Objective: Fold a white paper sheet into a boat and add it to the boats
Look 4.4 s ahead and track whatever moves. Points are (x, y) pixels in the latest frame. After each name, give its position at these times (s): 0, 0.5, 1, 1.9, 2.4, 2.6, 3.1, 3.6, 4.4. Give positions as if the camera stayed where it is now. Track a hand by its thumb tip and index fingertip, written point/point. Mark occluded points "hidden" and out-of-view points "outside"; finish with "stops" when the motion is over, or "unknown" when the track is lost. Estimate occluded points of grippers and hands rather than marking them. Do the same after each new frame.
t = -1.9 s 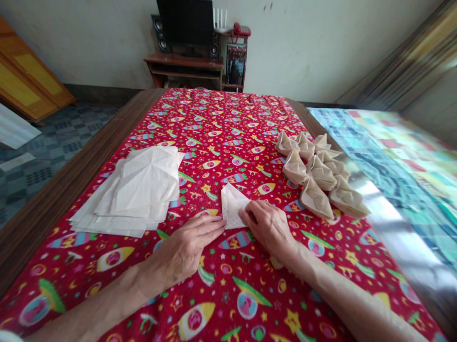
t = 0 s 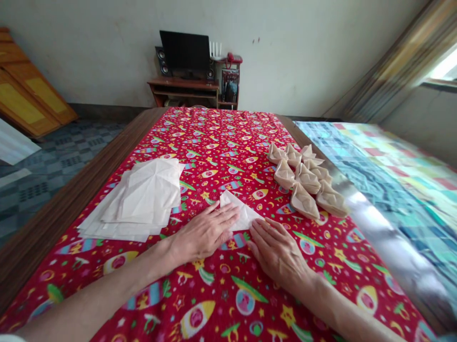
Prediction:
left hand: (233, 235)/(243, 218) (234, 222)/(240, 198) (232, 223)/(245, 194) (235, 209)/(231, 206) (223, 208)/(229, 208) (217, 210)/(230, 209) (230, 236)/(241, 218) (215, 214)/(225, 204) (227, 209)/(241, 193)
right hand: (250, 243)/(247, 231) (254, 223)/(258, 213) (256, 221)/(258, 224) (254, 222)/(255, 229) (256, 231)/(250, 226) (255, 235)/(248, 228) (246, 251)/(239, 224) (259, 248)/(248, 231) (249, 225)/(255, 202)

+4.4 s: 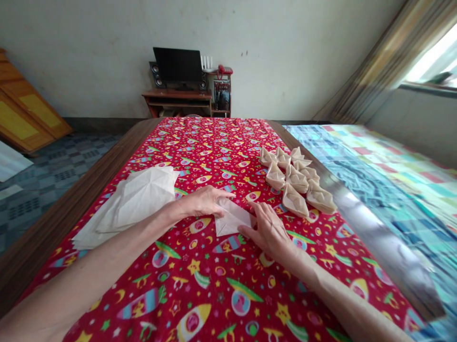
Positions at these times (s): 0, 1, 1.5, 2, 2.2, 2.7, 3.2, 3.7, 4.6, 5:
folded white paper sheet: (232, 219) (231, 211) (231, 207) (230, 207) (230, 207) (233, 205) (234, 205) (231, 206) (228, 205) (228, 204)
left hand: (221, 213)/(234, 196) (218, 218)/(226, 215) (217, 209)/(214, 213) (214, 204)/(206, 210) (212, 206)/(205, 210) (229, 220)/(239, 207) (231, 232)/(239, 213) (220, 230)/(229, 213) (212, 210)/(220, 205) (213, 208)/(220, 202)
right hand: (243, 227)/(247, 204) (248, 218)/(242, 216) (246, 215)/(247, 219) (245, 210)/(253, 216) (245, 210)/(253, 216) (245, 210)/(253, 217) (248, 208)/(249, 204) (246, 241)/(238, 216) (233, 214)/(235, 213) (237, 212)/(236, 213)

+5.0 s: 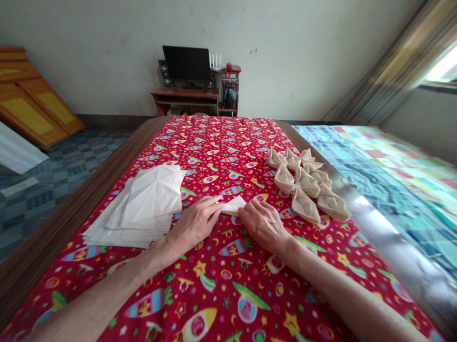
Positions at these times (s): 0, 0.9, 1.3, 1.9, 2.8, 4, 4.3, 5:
folded white paper sheet: (235, 206) (236, 206) (239, 208) (235, 216) (237, 221) stops
left hand: (220, 209)/(227, 203) (230, 207)/(231, 186) (228, 208)/(241, 193) (229, 210)/(240, 198) (228, 226)/(231, 225) (225, 228)/(226, 231) (223, 222)/(221, 225) (224, 219)/(220, 223)
right hand: (244, 214)/(243, 215) (245, 204)/(246, 210) (247, 205)/(245, 201) (246, 212)/(236, 201) (246, 219)/(241, 216) (246, 228)/(240, 229) (244, 223)/(244, 228) (243, 215)/(249, 219)

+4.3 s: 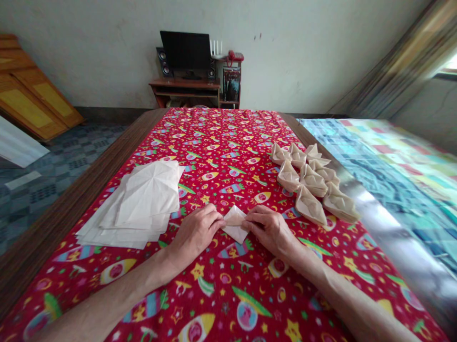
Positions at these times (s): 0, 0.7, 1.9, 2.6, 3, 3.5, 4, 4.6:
left hand: (223, 221)/(221, 225) (224, 219)/(219, 223) (208, 236)/(234, 223) (224, 216)/(220, 219) (232, 199)/(231, 213) (233, 211)/(233, 189) (229, 216)/(235, 206) (220, 247)/(242, 241)
right hand: (245, 223)/(244, 229) (243, 215)/(250, 219) (260, 241)/(239, 225) (255, 232)/(244, 227) (236, 216)/(238, 212) (246, 207)/(246, 213) (239, 219)/(237, 219) (245, 222)/(239, 222)

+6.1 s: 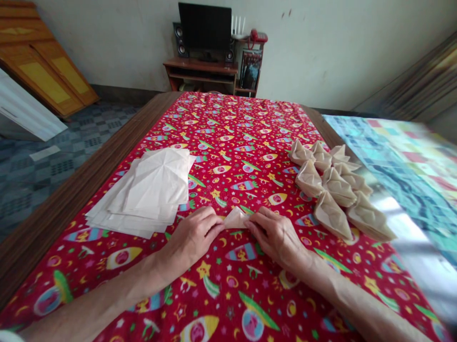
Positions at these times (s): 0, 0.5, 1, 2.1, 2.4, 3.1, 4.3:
folded white paper sheet: (236, 219) (235, 220) (236, 220) (237, 218) (236, 220) (233, 216) (243, 213)
left hand: (223, 224)/(222, 229) (223, 227)/(218, 230) (226, 221)/(219, 228) (230, 245)/(240, 221) (216, 244)/(231, 224) (226, 223)/(234, 216) (235, 211)/(248, 196)
right hand: (250, 224)/(251, 230) (246, 219)/(253, 225) (246, 219)/(254, 225) (262, 243)/(240, 227) (268, 245)/(247, 228) (240, 224)/(242, 219) (250, 211)/(251, 215)

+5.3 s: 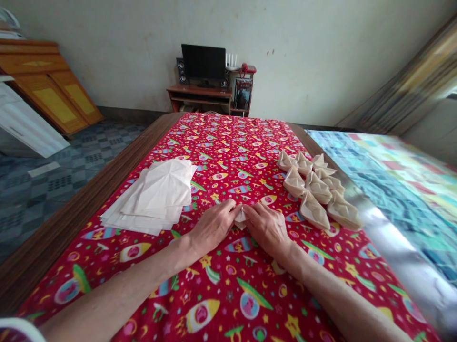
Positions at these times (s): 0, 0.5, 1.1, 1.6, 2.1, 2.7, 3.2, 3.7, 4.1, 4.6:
left hand: (237, 217)/(241, 214) (236, 215)/(243, 210) (239, 219)/(242, 217) (233, 224)/(238, 220) (238, 225)/(239, 221) (236, 216)/(234, 220) (236, 214)/(229, 218) (236, 214)/(230, 214) (233, 209)/(236, 210) (241, 218)/(238, 220)
right hand: (248, 216)/(246, 215) (245, 213)/(244, 215) (253, 216)/(245, 205) (256, 223)/(247, 214) (253, 223)/(246, 220) (249, 215)/(249, 219) (248, 215)/(252, 219) (252, 215)/(255, 220) (240, 222)/(246, 232) (248, 221)/(245, 224)

